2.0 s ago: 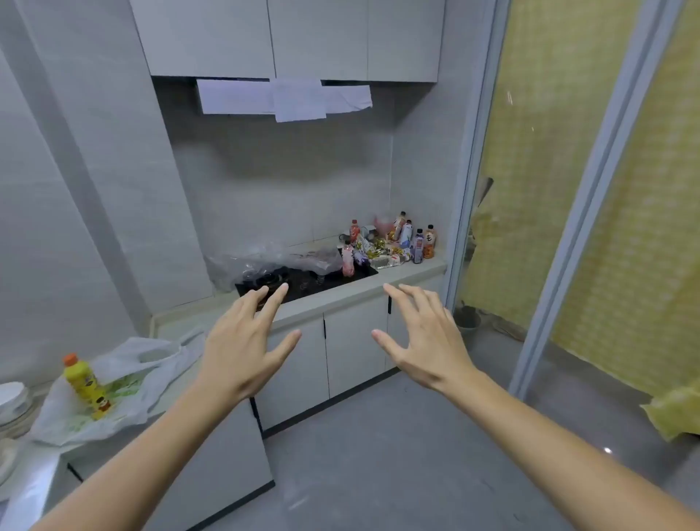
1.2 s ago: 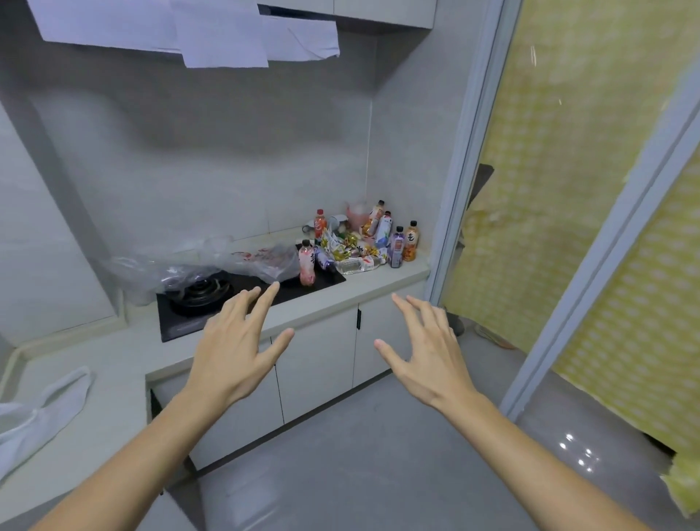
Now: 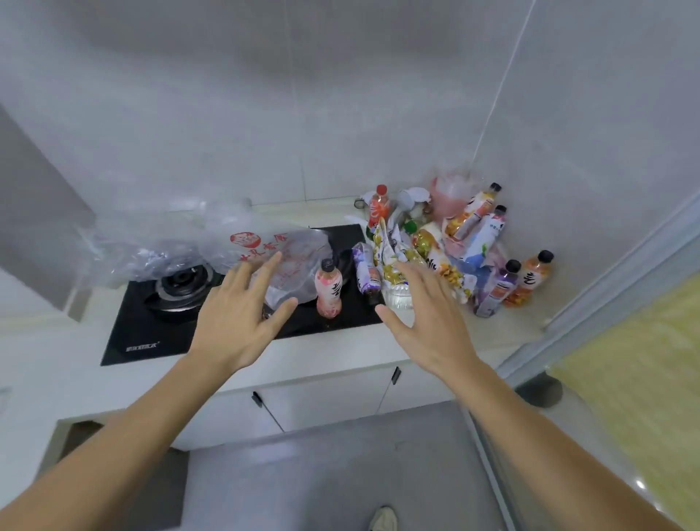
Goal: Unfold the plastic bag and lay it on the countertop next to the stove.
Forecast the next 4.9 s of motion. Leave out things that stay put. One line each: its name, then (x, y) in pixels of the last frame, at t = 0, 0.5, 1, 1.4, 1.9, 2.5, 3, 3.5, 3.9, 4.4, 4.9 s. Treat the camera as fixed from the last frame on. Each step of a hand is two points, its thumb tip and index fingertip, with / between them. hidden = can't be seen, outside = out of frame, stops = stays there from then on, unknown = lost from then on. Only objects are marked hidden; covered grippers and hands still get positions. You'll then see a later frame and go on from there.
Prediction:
translucent plastic bag with red print: (280, 254) (280, 254) (280, 254) (277, 268) (270, 257) (249, 224) (235, 223) (246, 262) (261, 282) (258, 300) (260, 295)
left hand: (293, 296)/(277, 254) (245, 269)/(225, 247) (224, 239)/(204, 226) (229, 241)/(210, 226) (218, 225)/(206, 222) (174, 192)/(183, 183) (194, 176)/(192, 178) (210, 233)/(209, 240) (237, 263)/(230, 278) (248, 296)/(234, 273) (252, 294)/(234, 267)
right hand: (381, 304)/(400, 262) (294, 253)/(300, 221) (260, 229)/(265, 209) (247, 224)/(257, 212) (241, 200)/(248, 200) (244, 172)/(213, 142) (256, 172)/(268, 169) (290, 216)/(270, 224) (269, 254)/(278, 245) (274, 287)/(251, 289) (271, 280)/(260, 278)

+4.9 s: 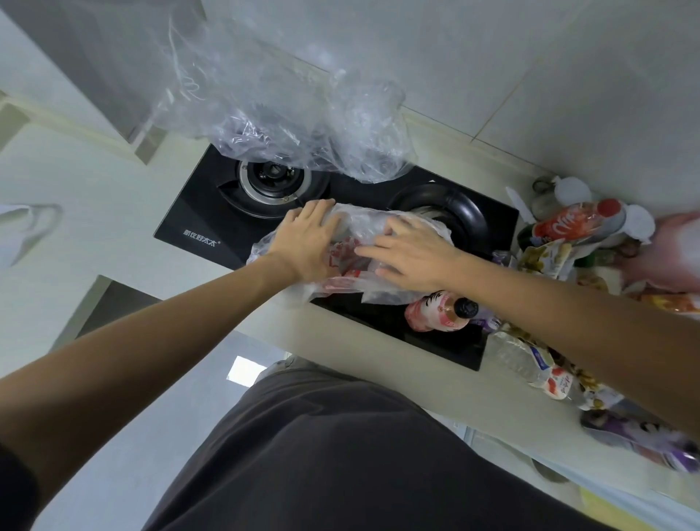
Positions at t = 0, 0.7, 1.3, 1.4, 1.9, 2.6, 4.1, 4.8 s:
translucent plastic bag with red print: (350, 256) (366, 238) (367, 236) (371, 235) (381, 233) (377, 247) (320, 227) (95, 271)
left hand: (344, 267)/(339, 214) (313, 247)/(309, 209) (343, 245)/(344, 221) (345, 241)/(341, 224) (339, 243)/(318, 229) (329, 268)/(342, 253) (280, 273)/(241, 220) (52, 318)/(13, 260)
right hand: (376, 268)/(363, 248) (427, 237)/(431, 233) (417, 227)/(419, 221) (417, 230)/(423, 229) (432, 240)/(461, 248) (441, 253)/(411, 245) (381, 258)/(368, 171) (147, 302)/(157, 215)

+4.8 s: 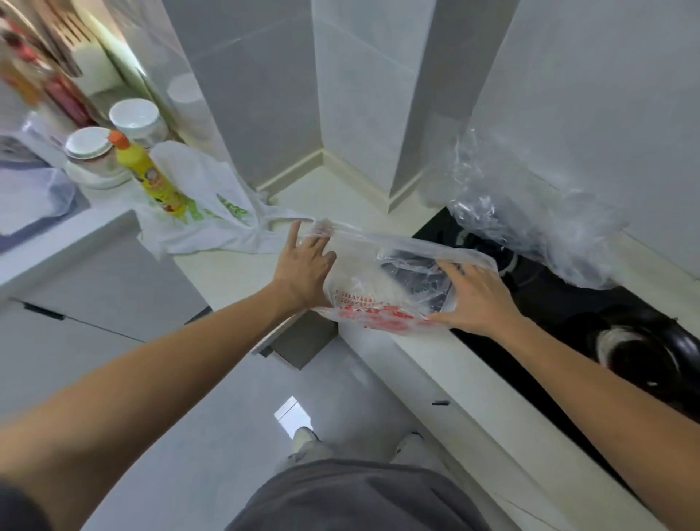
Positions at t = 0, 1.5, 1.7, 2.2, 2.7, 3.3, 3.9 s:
translucent plastic bag with red print: (385, 280) (341, 228) (341, 219) (348, 219) (352, 224) (348, 227) (368, 230)
left hand: (343, 303)/(330, 253) (302, 215)/(314, 198) (295, 203)/(300, 197) (296, 197)/(314, 197) (317, 207)/(313, 206) (306, 222)/(321, 194) (323, 199)/(336, 180)
right hand: (419, 317)/(439, 256) (365, 248)/(370, 232) (367, 237)/(375, 220) (374, 243)/(375, 227) (381, 239)/(382, 232) (369, 254)/(399, 227) (365, 231)/(390, 219)

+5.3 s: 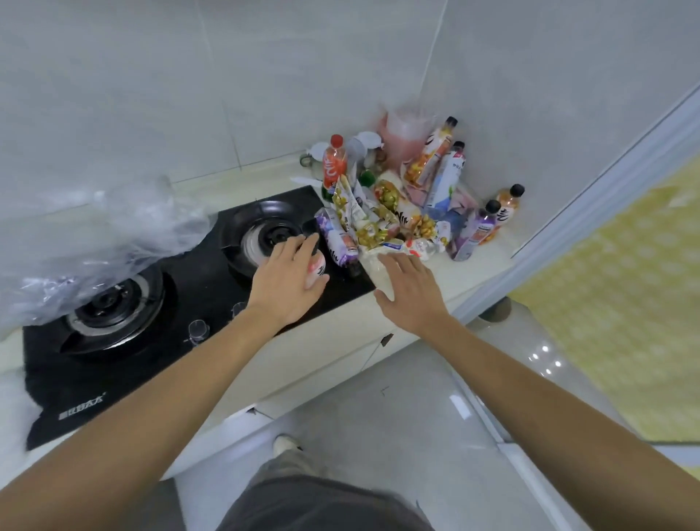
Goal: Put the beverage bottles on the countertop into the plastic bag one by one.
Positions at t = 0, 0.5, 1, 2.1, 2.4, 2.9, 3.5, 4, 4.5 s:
pink drink bottle with black cap: (315, 268) (314, 267) (318, 277) outside outside outside outside outside outside
purple drink bottle with black cap: (475, 231) (482, 224) (488, 219) outside outside outside outside outside outside
left hand: (324, 277)/(311, 239) (335, 271)/(321, 238) (348, 271)/(328, 251) outside outside outside outside outside outside
right hand: (378, 291)/(384, 256) (466, 230)/(478, 204) (468, 235)/(483, 210) outside outside outside outside outside (43, 447)/(73, 377)

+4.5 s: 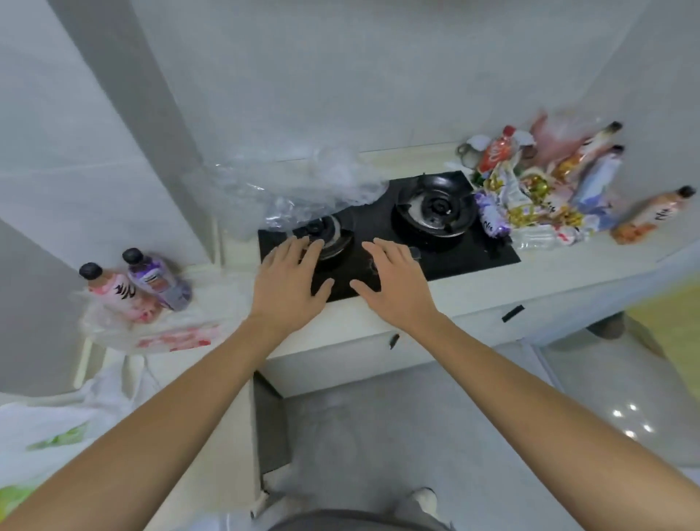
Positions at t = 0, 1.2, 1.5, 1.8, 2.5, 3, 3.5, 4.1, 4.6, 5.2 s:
purple drink bottle with black cap: (491, 217) (491, 217) (491, 217) (487, 207) (526, 211) (521, 232) (457, 285) (268, 366) (176, 295) (196, 278)
clear water bottle with white cap: (544, 237) (544, 237) (544, 237) (536, 239) (571, 209) (547, 218) (484, 241) (315, 299) (226, 265) (217, 262)
left hand: (329, 279)/(317, 242) (499, 233)/(514, 212) (492, 228)/(511, 215) (491, 232)/(505, 219) (555, 212)/(533, 201) (550, 223)/(526, 219) (494, 267)/(459, 271) (299, 346)/(255, 351) (194, 279)/(158, 278) (201, 278)/(177, 260)
right hand: (354, 280)/(369, 244) (571, 243)/(579, 222) (562, 240)/(566, 224) (559, 246)/(562, 227) (577, 211)/(573, 186) (551, 218)/(545, 201) (493, 247)/(484, 222) (312, 309)/(306, 280) (209, 268)/(216, 246) (204, 271)/(207, 247)

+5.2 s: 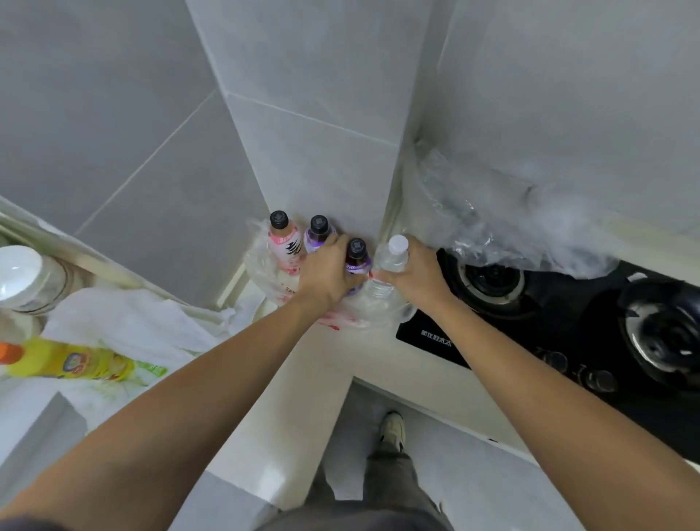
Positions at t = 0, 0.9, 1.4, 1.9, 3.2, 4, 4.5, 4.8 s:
translucent plastic bag with red print: (345, 304) (345, 304) (333, 304) (317, 308) (422, 423) hidden hidden hidden
left hand: (365, 280)/(353, 247) (341, 264)/(346, 234) (310, 300)/(297, 305) (285, 320)/(268, 309) outside/(680, 462) outside outside outside
right hand: (372, 276)/(388, 251) (373, 274)/(394, 243) (364, 317)/(368, 309) (351, 339)/(365, 280) outside outside outside outside

